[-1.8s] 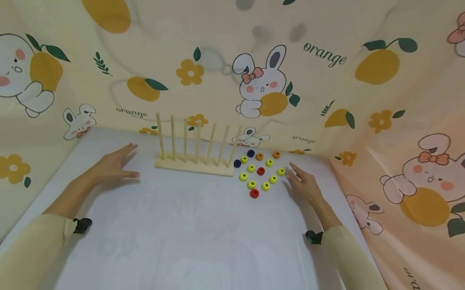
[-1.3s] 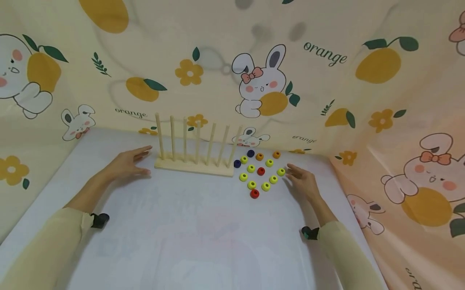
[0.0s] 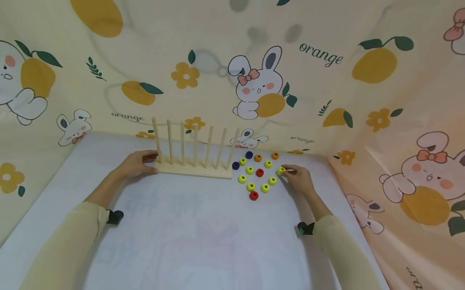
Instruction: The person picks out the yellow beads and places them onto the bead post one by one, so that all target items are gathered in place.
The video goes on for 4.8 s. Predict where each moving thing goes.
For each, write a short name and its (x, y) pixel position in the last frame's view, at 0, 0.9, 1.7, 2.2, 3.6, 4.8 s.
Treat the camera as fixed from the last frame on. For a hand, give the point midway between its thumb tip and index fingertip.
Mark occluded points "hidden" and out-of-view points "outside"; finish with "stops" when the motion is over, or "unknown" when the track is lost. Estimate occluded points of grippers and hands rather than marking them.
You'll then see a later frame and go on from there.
yellow bead: (281, 170) (281, 155) (265, 136) (253, 127) (197, 112) (161, 108)
right hand: (286, 169) (286, 155) (269, 137) (257, 127) (202, 113) (165, 108)

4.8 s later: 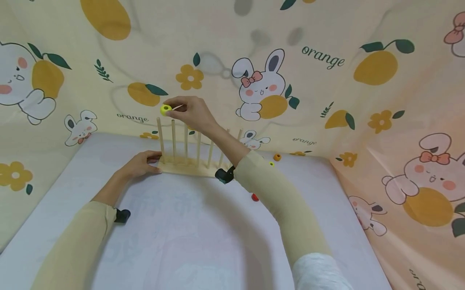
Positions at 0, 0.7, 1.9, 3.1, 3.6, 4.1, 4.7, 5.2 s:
yellow bead: (166, 109) (158, 116) (164, 161) stops
right hand: (169, 109) (162, 116) (192, 111) (250, 128) (268, 145) (276, 162) (279, 175) (278, 180)

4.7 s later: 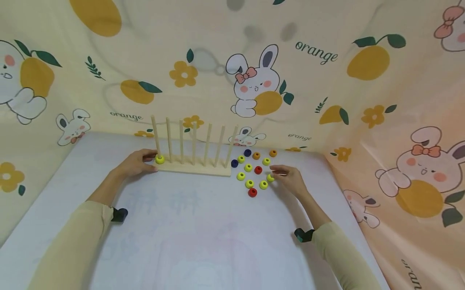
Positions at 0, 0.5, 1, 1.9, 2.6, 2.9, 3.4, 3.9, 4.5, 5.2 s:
yellow bead: (270, 177) (271, 177) (271, 176) (270, 158) (258, 139) (250, 128) (233, 114) (212, 109) (180, 106) (158, 107)
right hand: (275, 171) (274, 176) (274, 175) (273, 158) (262, 139) (254, 128) (236, 115) (215, 110) (184, 107) (161, 108)

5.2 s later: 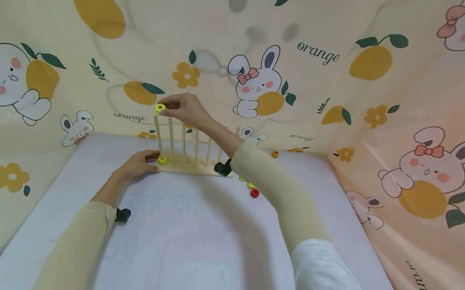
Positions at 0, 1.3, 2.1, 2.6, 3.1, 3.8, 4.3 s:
yellow bead: (161, 108) (162, 156) stops
right hand: (164, 109) (162, 113) (202, 114) (228, 123) (249, 133) (269, 150) (272, 155)

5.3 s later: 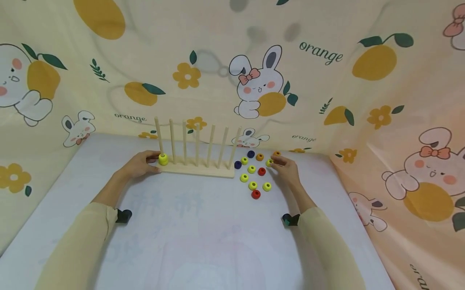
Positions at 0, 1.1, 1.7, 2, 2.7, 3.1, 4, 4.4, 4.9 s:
yellow bead: (270, 163) (269, 162) (267, 156) (265, 150) (260, 135) (253, 126) (227, 114) (209, 110) (188, 108)
right hand: (275, 160) (273, 161) (270, 156) (268, 150) (263, 137) (255, 127) (230, 115) (212, 111) (192, 109)

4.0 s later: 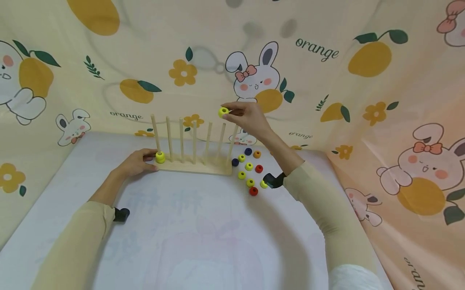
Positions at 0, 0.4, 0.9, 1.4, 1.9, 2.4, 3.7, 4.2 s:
yellow bead: (224, 111) (206, 107) (185, 105) (168, 106) (155, 108) (151, 112) (160, 151) (160, 151)
right hand: (227, 112) (209, 108) (188, 107) (173, 107) (160, 109) (157, 113) (191, 108) (218, 112)

